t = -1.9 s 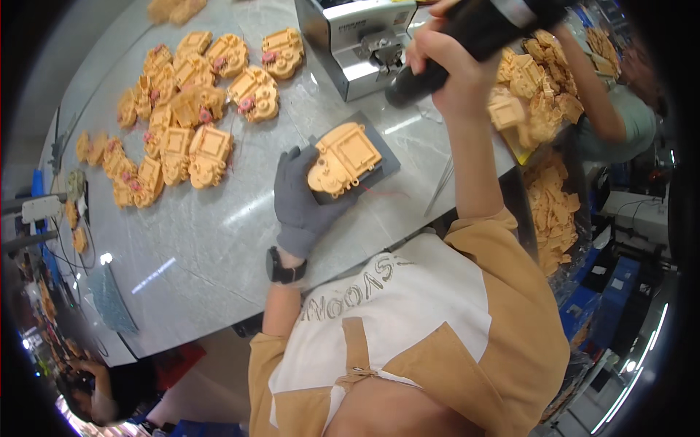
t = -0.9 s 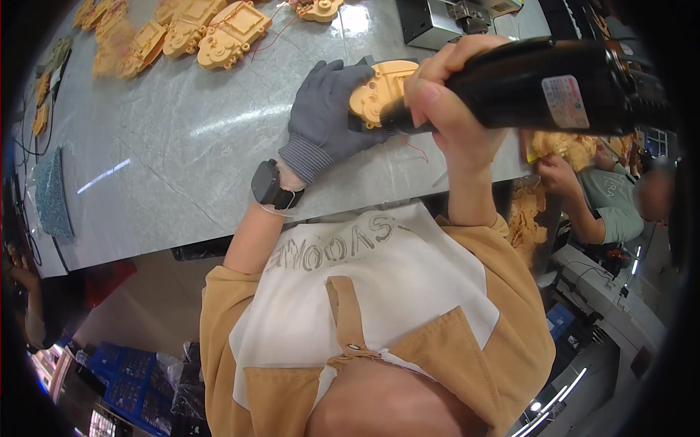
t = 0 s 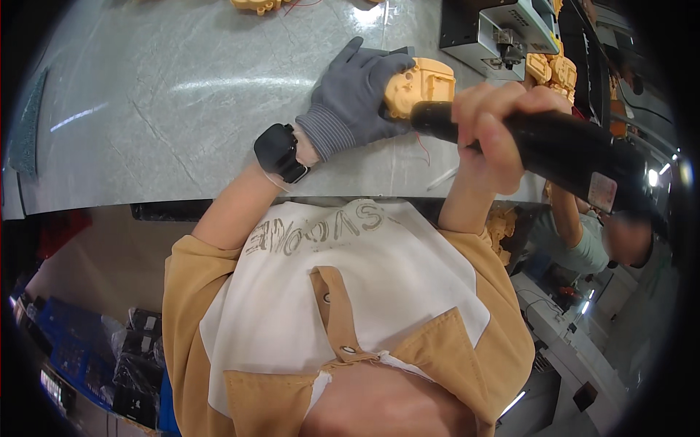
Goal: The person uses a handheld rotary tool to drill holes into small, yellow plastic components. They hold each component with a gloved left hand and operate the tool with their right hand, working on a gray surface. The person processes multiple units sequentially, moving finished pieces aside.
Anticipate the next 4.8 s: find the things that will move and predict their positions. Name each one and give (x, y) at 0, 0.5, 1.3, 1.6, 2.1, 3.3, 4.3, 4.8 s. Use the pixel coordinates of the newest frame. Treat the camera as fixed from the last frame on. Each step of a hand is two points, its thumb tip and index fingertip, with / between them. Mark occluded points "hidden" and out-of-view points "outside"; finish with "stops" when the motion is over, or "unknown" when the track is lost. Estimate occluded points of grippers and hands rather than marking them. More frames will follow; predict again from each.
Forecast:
black electric rotary tool: (536, 144) (597, 172) (584, 142) (574, 87) (560, 58) (552, 79) (568, 72) (553, 72)
left hand: (408, 121)/(410, 60) (401, 119)/(403, 59) (397, 111)/(405, 50) (392, 111)/(407, 51) (404, 117)/(409, 50) (396, 93)/(400, 75) (407, 115)/(402, 47) (400, 121)/(405, 54)
right hand: (482, 116)/(538, 92) (596, 145)/(617, 125) (571, 119)/(600, 87) (553, 54)/(578, 33) (531, 19)/(562, 6) (569, 70)/(582, 39) (554, 49)/(576, 24) (517, 44)/(548, 15)

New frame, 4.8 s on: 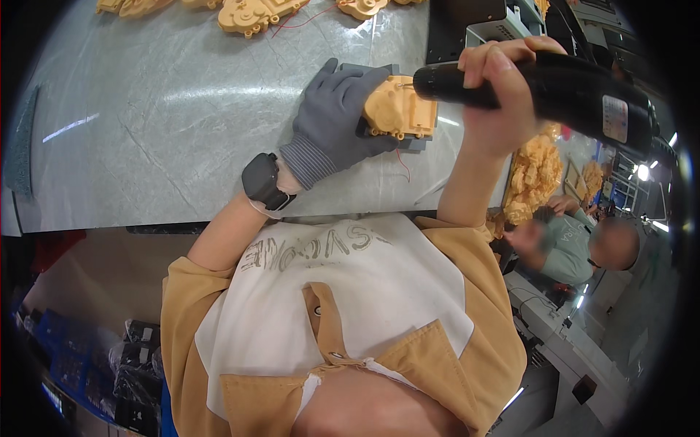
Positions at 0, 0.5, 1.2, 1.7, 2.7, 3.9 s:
black electric rotary tool: (536, 87) (521, 62) (567, 198) (532, 167) (537, 198) (568, 85)
yellow plastic housing: (400, 107) (403, 105) (401, 99) (223, 93) hidden hidden
yellow plastic housing: (260, 11) (260, 11) (260, 11) (260, 11) outside (388, 96)
left hand: (388, 135)/(392, 70) (388, 133)/(394, 69) (407, 90)/(381, 52) (177, 71)/(225, 56) (278, 15)/outside (383, 131)/(396, 68)
right hand: (501, 62)/(533, 30) (484, 39)/(516, 21) (595, 207)/(605, 194) (547, 161)/(554, 145) (547, 184)/(556, 173) (578, 55)/(589, 58)

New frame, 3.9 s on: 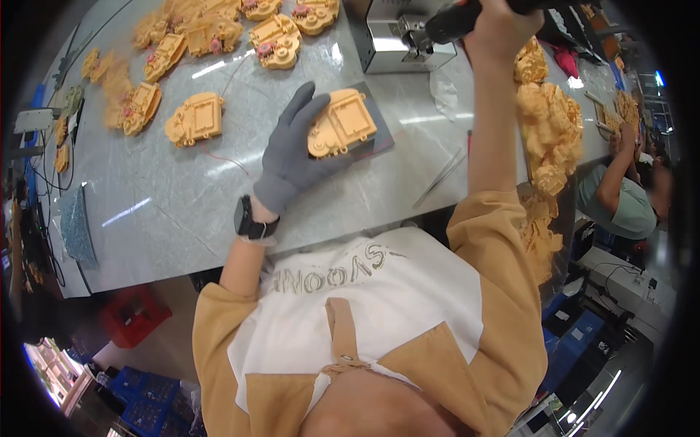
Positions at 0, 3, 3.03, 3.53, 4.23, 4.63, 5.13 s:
black electric rotary tool: (492, 11) (391, 121) (385, 117) (368, 97) (487, 4) (430, 95) (374, 30)
right hand: outside (343, 112)/(384, 61) (337, 109)/(378, 60) (312, 111)/(343, 64) outside (399, 89)/(426, 28) (318, 32)/outside

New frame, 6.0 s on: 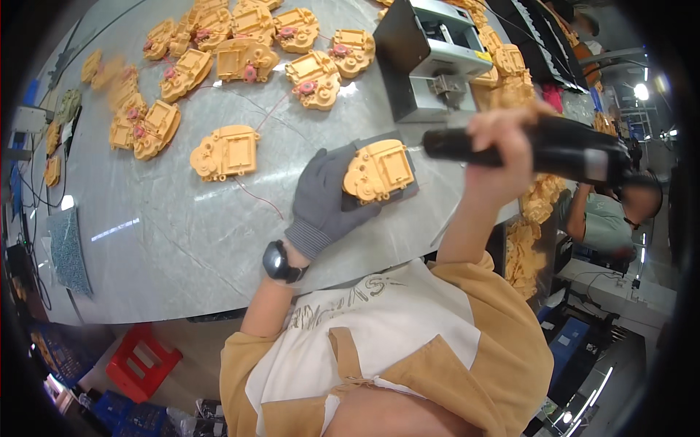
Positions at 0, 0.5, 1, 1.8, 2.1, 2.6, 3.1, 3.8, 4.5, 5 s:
black electric rotary tool: (527, 147) (523, 76) (520, 81) (521, 76) (526, 74) (538, 180) (538, 192) (504, 205) (500, 206) (497, 195)
yellow plastic housing: (378, 170) (381, 167) (204, 335) hidden hidden hidden hidden hidden hidden hidden
yellow plastic housing: (225, 153) (225, 153) (225, 153) (392, 161) (392, 163) (375, 171) (375, 176) (374, 167) stops
left hand: (375, 202)/(358, 145) (370, 165)/(347, 130) (195, 347)/(195, 336) (390, 193)/(405, 124) (397, 197)/(395, 133) (386, 205)/(377, 146) (371, 203)/(375, 149) (366, 199)/(362, 146) unknown
right hand: (496, 111)/(527, 90) (490, 57)/(510, 52) (496, 54)/(515, 50) (505, 55)/(519, 52) (508, 55)/(518, 51) (541, 164)/(564, 132) (557, 188)/(582, 150) (486, 191)/(525, 157) (473, 197)/(514, 169) (467, 182)/(503, 148)

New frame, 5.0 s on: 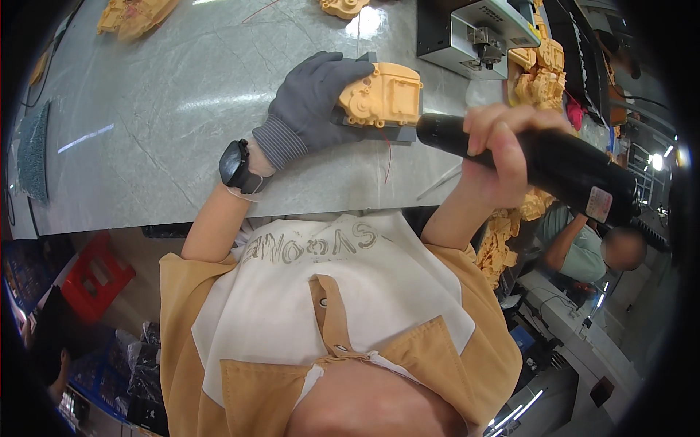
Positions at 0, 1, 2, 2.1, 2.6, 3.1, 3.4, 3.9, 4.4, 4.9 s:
black electric rotary tool: (530, 156) (524, 121) (560, 152) (540, 159) (503, 102) (512, 93) (584, 81) (551, 130) (520, 33) (488, 5)
left hand: (356, 127)/(369, 65) (358, 127)/(370, 66) (362, 126)/(372, 61) (365, 126)/(374, 61) (366, 125)/(376, 60) (364, 127)/(376, 62) (362, 127)/(375, 61) (366, 125)/(372, 61) (374, 124)/(374, 55) (373, 126)/(375, 57)
right hand: (501, 129)/(549, 109) (469, 100)/(504, 74) (537, 120)/(574, 100) (503, 126)/(555, 101) (425, 72)/(470, 52) (415, 75)/(462, 52) (573, 49)/(596, 54) (509, 93)/(547, 69) (453, 2)/outside outside

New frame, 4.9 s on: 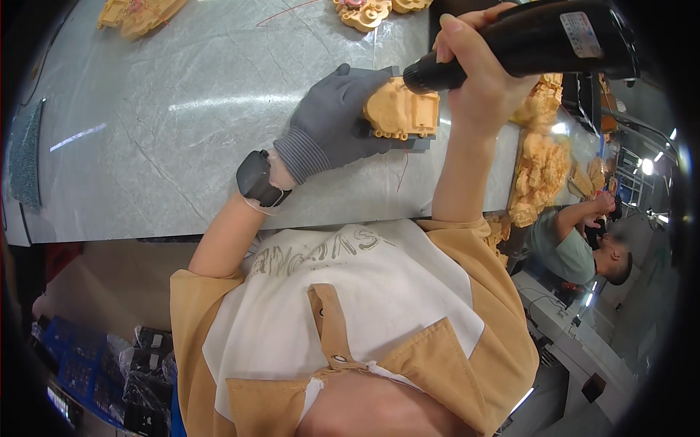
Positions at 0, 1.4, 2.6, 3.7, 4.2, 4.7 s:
black electric rotary tool: (520, 46) (533, 356) (531, 239) (586, 139) (572, 165) (552, 160)
yellow plastic housing: (363, 12) (363, 12) (425, 112) (442, 124) (414, 115) (412, 114)
left hand: (387, 141)/(396, 75) (362, 11)/outside (411, 121)/(424, 73) (423, 150)/(450, 96) (387, 142)/(396, 90) (389, 143)/(399, 89)
right hand: (460, 22)/(482, 12) (560, 411)/(570, 406) (525, 243)/(549, 222) (591, 112)/(599, 115) (553, 127)/(575, 115) (515, 128)/(549, 115)

